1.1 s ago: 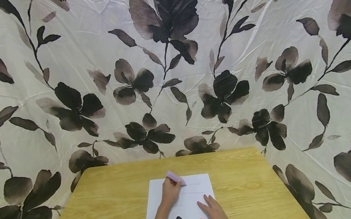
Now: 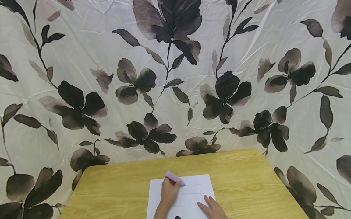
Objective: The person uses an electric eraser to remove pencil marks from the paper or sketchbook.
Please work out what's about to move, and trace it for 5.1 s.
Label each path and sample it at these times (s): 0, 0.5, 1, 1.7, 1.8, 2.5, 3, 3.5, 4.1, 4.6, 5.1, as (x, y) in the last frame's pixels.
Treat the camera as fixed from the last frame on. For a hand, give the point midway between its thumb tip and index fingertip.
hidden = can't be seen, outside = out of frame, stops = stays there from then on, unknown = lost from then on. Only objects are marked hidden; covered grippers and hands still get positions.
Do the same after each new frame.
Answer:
lilac electric eraser: (174, 178) (176, 178) (178, 178) (178, 178) (177, 178) (181, 178) stops
left hand: (173, 179) (174, 178) (175, 178) (176, 178) (175, 178) (179, 179) stops

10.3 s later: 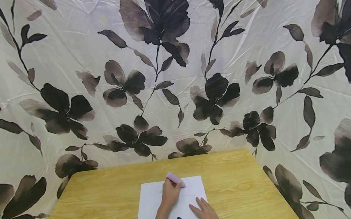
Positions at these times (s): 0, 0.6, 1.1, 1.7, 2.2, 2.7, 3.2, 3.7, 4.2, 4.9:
lilac electric eraser: (175, 179) (178, 179) (180, 179) (183, 179) (182, 179) (183, 179) (183, 179) (181, 179) (179, 179) (164, 182)
left hand: (174, 179) (176, 179) (177, 179) (179, 179) (179, 179) (180, 178) (180, 179) (179, 179) (177, 179) (163, 182)

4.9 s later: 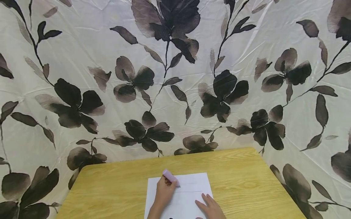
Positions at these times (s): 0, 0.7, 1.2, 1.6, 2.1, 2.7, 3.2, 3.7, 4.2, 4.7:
lilac electric eraser: (171, 177) (152, 188) (151, 190) (151, 190) (153, 189) (153, 188) (153, 188) (155, 188) (154, 180) (155, 179)
left hand: (169, 177) (150, 186) (149, 187) (150, 187) (151, 188) (152, 188) (152, 187) (153, 187) (153, 179) (154, 179)

